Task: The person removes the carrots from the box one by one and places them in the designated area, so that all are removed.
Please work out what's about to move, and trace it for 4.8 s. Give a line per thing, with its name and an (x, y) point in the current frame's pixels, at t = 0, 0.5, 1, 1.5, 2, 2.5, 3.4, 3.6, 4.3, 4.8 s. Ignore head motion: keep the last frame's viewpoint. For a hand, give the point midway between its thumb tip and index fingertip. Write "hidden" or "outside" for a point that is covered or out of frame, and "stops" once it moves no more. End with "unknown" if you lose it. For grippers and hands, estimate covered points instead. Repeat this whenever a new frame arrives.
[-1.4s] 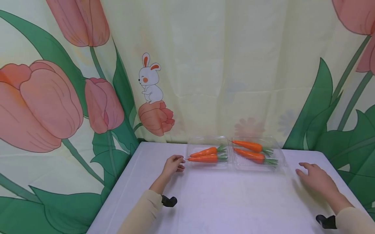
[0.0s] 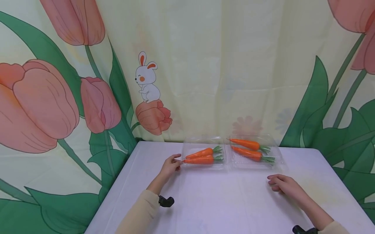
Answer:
clear plastic clamshell box: (204, 153) (203, 158) (201, 163) (204, 171) (207, 177) (210, 182) stops
orange carrot with green top: (203, 160) (202, 165) (201, 171) (202, 180) (205, 186) (208, 191) stops
orange carrot with green top: (204, 153) (202, 156) (201, 163) (204, 171) (206, 176) (209, 181) stops
left hand: (183, 159) (181, 165) (179, 170) (180, 179) (182, 185) (183, 189) (183, 193) stops
right hand: (272, 179) (267, 180) (263, 176) (257, 180) (246, 185) (242, 192) (240, 201) stops

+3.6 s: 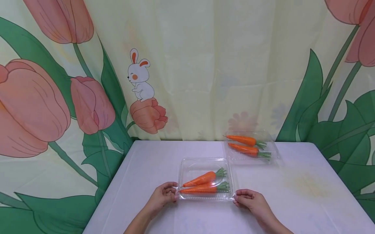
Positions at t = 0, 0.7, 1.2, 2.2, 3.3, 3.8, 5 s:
left hand: (180, 192) (180, 193) (180, 195) (182, 194) (182, 194) (181, 191) (178, 179)

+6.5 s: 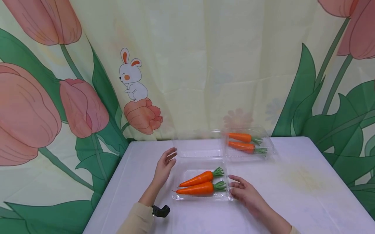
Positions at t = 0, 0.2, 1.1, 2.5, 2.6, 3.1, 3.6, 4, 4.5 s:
left hand: (177, 154) (177, 152) (177, 152) (177, 168) stops
right hand: (232, 184) (231, 182) (230, 181) (231, 181) (231, 181) (230, 183) (226, 179) (217, 182) (209, 191)

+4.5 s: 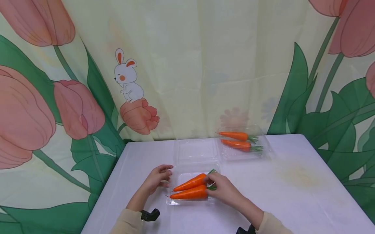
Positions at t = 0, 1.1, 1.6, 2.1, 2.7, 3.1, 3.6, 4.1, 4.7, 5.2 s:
orange carrot with green top: (195, 192) (195, 193) (195, 193) (195, 193) (192, 185) (195, 180) (202, 175) (213, 171) (229, 169) (241, 168)
right hand: (206, 189) (203, 194) (203, 195) (203, 195) (201, 187) (203, 182) (211, 177) (222, 174) (237, 172) (249, 171)

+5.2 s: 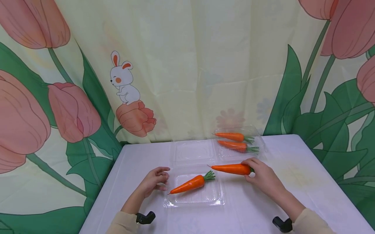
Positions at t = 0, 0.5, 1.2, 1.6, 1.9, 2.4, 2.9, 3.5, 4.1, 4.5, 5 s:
orange carrot with green top: (238, 169) (249, 169) (259, 168) (263, 168) stops
right hand: (246, 171) (257, 171) (268, 170) (270, 171) (271, 170) (269, 171) (269, 172) (267, 171) (264, 169) (259, 167) (247, 164)

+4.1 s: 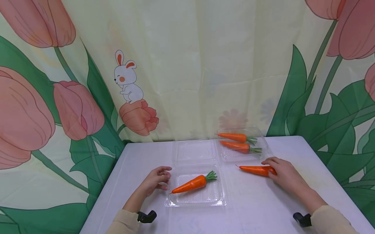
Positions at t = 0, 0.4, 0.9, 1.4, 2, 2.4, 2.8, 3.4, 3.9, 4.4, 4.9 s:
right hand: (267, 170) (262, 168) (249, 165) (234, 165) (221, 169) (214, 174) (208, 180) (204, 184) stops

